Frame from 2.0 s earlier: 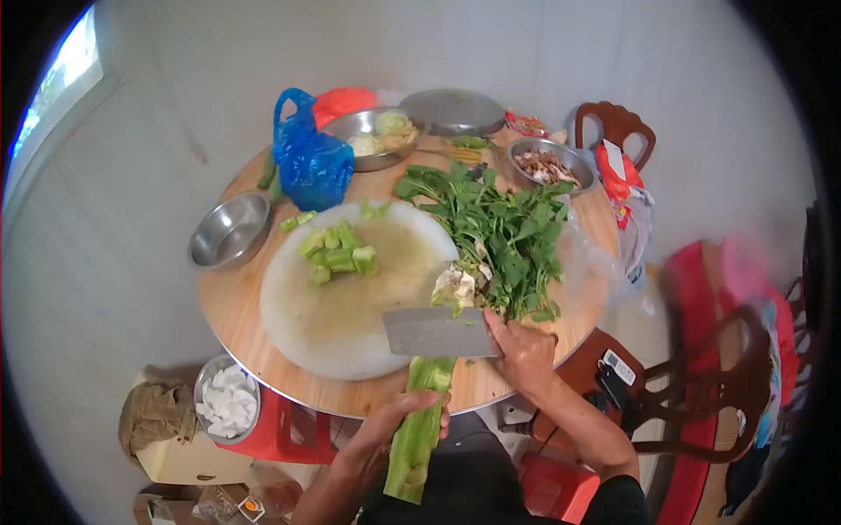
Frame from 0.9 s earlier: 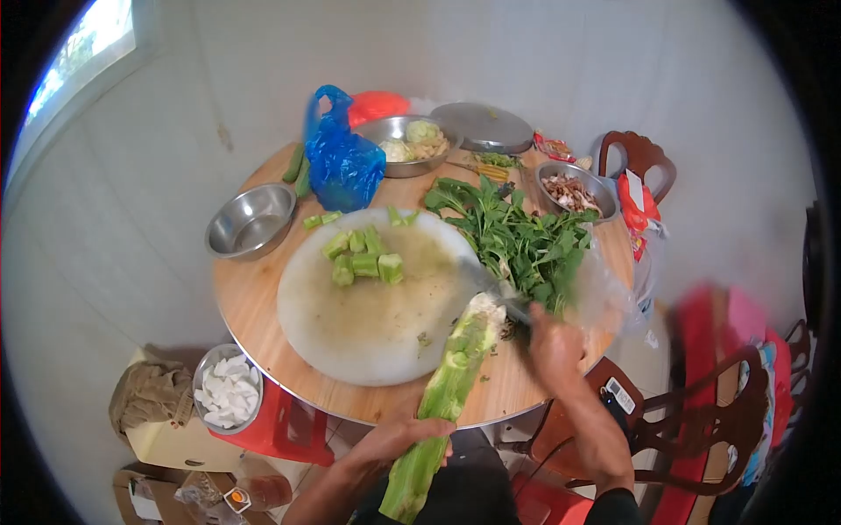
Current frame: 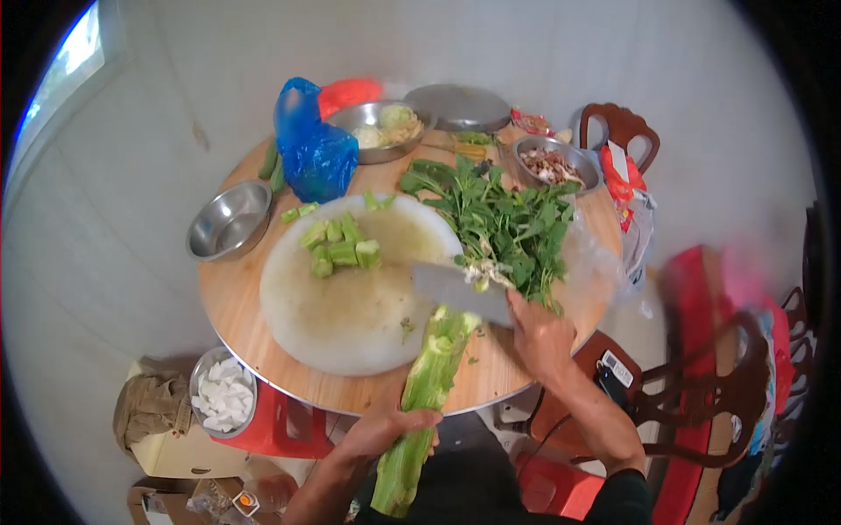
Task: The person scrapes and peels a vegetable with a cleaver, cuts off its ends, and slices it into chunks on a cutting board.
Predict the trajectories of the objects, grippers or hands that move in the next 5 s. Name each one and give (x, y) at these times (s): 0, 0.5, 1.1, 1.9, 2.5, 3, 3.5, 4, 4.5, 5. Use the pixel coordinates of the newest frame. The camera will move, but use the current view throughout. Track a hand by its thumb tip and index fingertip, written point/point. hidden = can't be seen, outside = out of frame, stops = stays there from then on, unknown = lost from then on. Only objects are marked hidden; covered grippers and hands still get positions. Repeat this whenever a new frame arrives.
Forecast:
steel cleaver: (465, 294) (462, 298) (489, 276) (492, 266) (435, 324) (427, 312) (425, 324) (422, 340) (471, 275) (412, 332)
thick green vegetable stalk: (427, 391) (432, 389) (425, 382) (418, 373) (413, 383) stops
left hand: (442, 413)/(440, 380) (448, 414)/(439, 381) (431, 403)/(440, 370) (402, 410)/(436, 384) (397, 402)/(435, 386) (394, 399)/(435, 383) (391, 394)/(436, 386) (390, 390)/(445, 384) (383, 379)/(436, 379) (392, 387)/(442, 386)
right hand: (506, 338)/(503, 300) (507, 337)/(498, 309) (529, 320)/(526, 290) (517, 314)/(515, 294) (486, 339)/(486, 308) (478, 334)/(481, 327) (487, 349)/(485, 327) (476, 356)/(478, 331) (480, 329)/(485, 323) (475, 352)/(472, 332)

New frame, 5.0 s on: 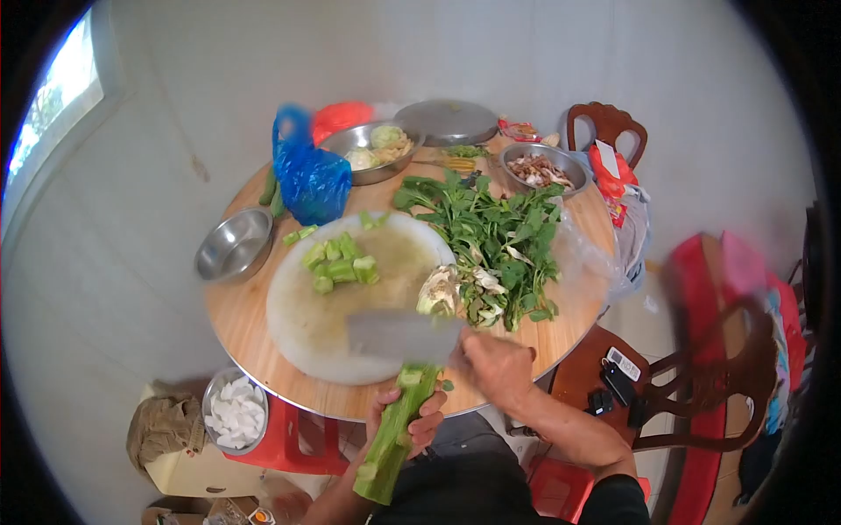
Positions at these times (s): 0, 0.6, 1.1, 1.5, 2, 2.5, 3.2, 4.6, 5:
steel cleaver: (407, 337) (402, 360) (419, 326) (403, 346) (427, 321) (436, 326) (469, 304) (412, 333) (425, 320)
left hand: (390, 388)/(437, 385) (394, 394)/(443, 391) (393, 398)/(435, 395) (394, 401)/(432, 404) (395, 395)/(435, 391) (391, 404)/(432, 408) (389, 406)/(429, 407) (388, 399)/(432, 393) (393, 400)/(439, 394)
right hand: (469, 353)/(464, 334) (468, 360)/(473, 354) (475, 342)/(479, 332) (469, 350)/(472, 339) (479, 344)/(484, 331) (489, 350)/(487, 329) (492, 340)/(492, 325) (464, 355)/(464, 337) (475, 343)/(484, 330)

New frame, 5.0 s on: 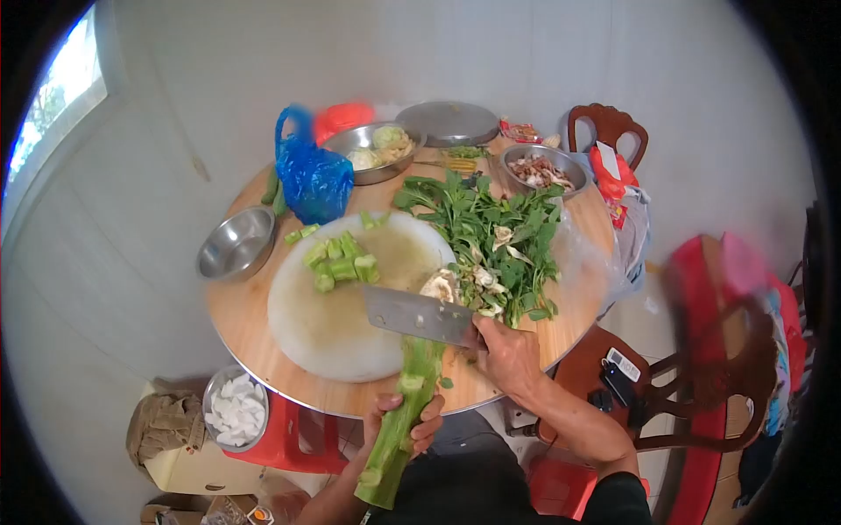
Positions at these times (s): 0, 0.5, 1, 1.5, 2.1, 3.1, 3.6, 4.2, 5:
steel cleaver: (424, 316) (417, 336) (480, 270) (404, 331) (394, 300) (440, 247) (432, 285) (446, 282) (469, 243)
thick green vegetable stalk: (413, 390) (419, 393) (415, 389) (405, 386) (387, 360) (399, 366) (394, 356) (403, 356) (394, 354)
left hand: (391, 395)/(437, 389) (401, 401)/(445, 394) (395, 422)/(434, 415) (410, 418)/(415, 413) (391, 397)/(393, 381) (415, 406)/(403, 372) (401, 381)/(405, 350) (412, 380)/(417, 354) (382, 368)/(408, 369)
right hand: (474, 340)/(482, 326) (471, 345)/(476, 331) (511, 301)/(515, 294) (471, 338)/(467, 318) (462, 310)/(450, 284) (490, 282)/(487, 264) (486, 305)/(478, 284) (488, 309)/(494, 291) (488, 285)/(498, 289)

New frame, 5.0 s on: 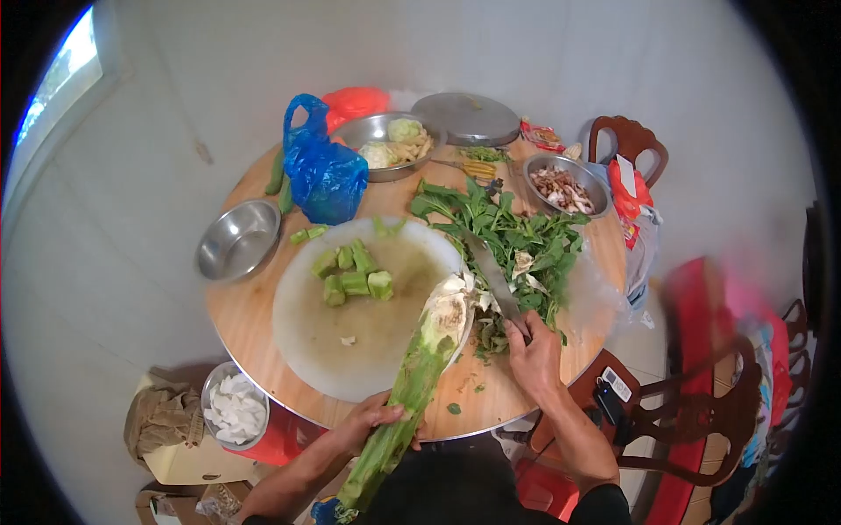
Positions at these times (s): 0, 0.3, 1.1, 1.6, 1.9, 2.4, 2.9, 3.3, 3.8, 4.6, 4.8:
steel cleaver: (494, 280) (436, 350) (414, 375) (422, 350) (420, 357) (461, 302) (414, 359) (459, 307) (456, 318) (517, 306) (517, 311)
thick green vegetable stalk: (411, 394) (405, 391) (418, 407) (427, 391) (429, 392) (432, 389) (431, 404) stops
left hand: (402, 412)/(423, 404) (392, 383)/(431, 389) (405, 373)/(446, 388) (410, 363)/(453, 381) (411, 360)/(452, 380) (414, 365)/(453, 386) (415, 381)/(443, 409) (411, 386)/(440, 416) (435, 416)/(436, 410) (438, 443)/(425, 404) (439, 439)/(422, 400)
right hand: (509, 326)/(518, 331) (488, 371)/(487, 349) (478, 376)/(476, 353) (480, 367)/(482, 348) (483, 364)/(483, 353) (503, 338)/(507, 327) (477, 367)/(480, 349) (501, 345)/(504, 329) (501, 349)/(504, 334) (532, 332)/(535, 327) (530, 340)/(538, 327)

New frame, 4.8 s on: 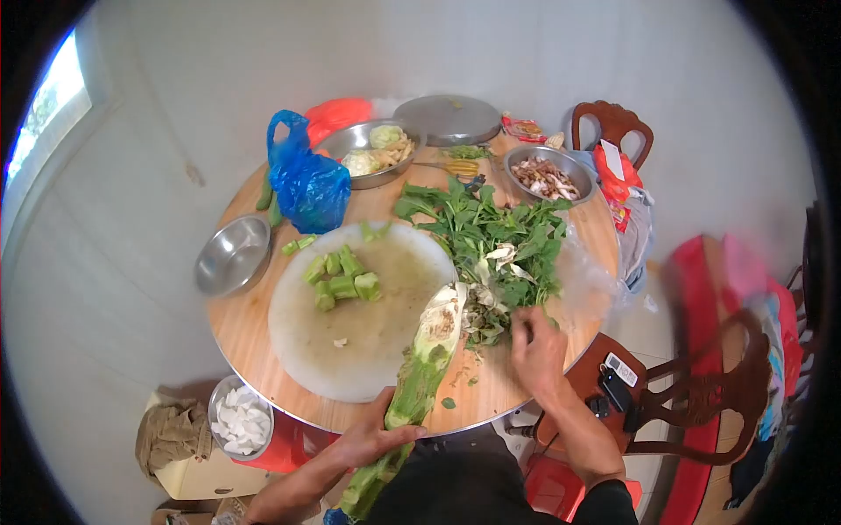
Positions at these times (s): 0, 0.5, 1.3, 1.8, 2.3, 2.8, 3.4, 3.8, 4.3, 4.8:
steel cleaver: (499, 299) (459, 299) (448, 313) (413, 358) (394, 371) (417, 328) (472, 289) (430, 338) (435, 317) (488, 289)
left hand: (427, 432)/(412, 395) (429, 448)/(415, 396) (418, 438)/(408, 404) (402, 415)/(421, 405) (411, 414)/(428, 403) (409, 413)/(427, 400) (410, 413)/(424, 402) (420, 429)/(436, 421) (414, 420)/(428, 417) (410, 435)/(433, 415)
right hand: (516, 328)/(521, 314) (506, 332)/(504, 315) (490, 341)/(497, 329) (473, 370)/(475, 350) (459, 369)/(465, 353) (463, 361)/(469, 351) (479, 338)/(485, 330) (482, 351)/(479, 330) (486, 351)/(492, 340) (504, 330)/(510, 329)

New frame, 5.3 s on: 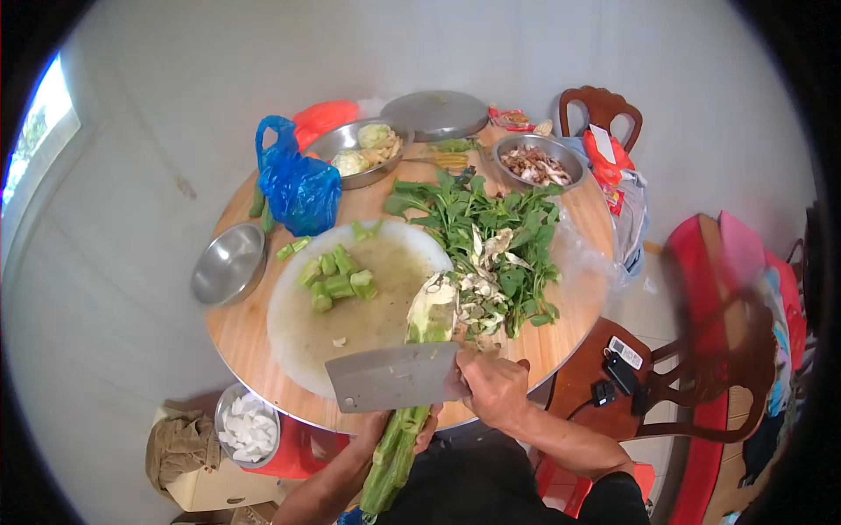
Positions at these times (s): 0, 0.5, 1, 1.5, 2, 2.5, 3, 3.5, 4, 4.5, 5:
steel cleaver: (397, 377) (413, 332) (429, 311) (487, 296) (419, 346) (455, 295) (419, 360) (415, 355) (439, 337) (420, 354) (408, 359)
thick green vegetable stalk: (409, 412) (413, 392) (417, 391) (418, 392) (422, 407) (420, 409) (420, 402) (417, 398) (419, 393) (415, 399) (410, 404)
left hand: (400, 388)/(438, 393) (391, 366)/(437, 374) (397, 363)/(444, 371) (399, 374)/(442, 378) (419, 401)/(445, 407) (417, 404)/(445, 409) (398, 379)/(442, 381) (392, 374)/(443, 378) (399, 372)/(443, 377) (397, 375)/(438, 381) (388, 377)/(429, 384)
right hand: (464, 373)/(463, 357) (472, 348)/(470, 337) (475, 330)/(482, 328) (499, 326)/(505, 317) (480, 354)/(486, 346) (495, 327)/(502, 320) (478, 363)/(479, 347) (474, 356)/(474, 347) (485, 357)/(489, 340) (482, 354)/(481, 340) (467, 370)/(468, 354)

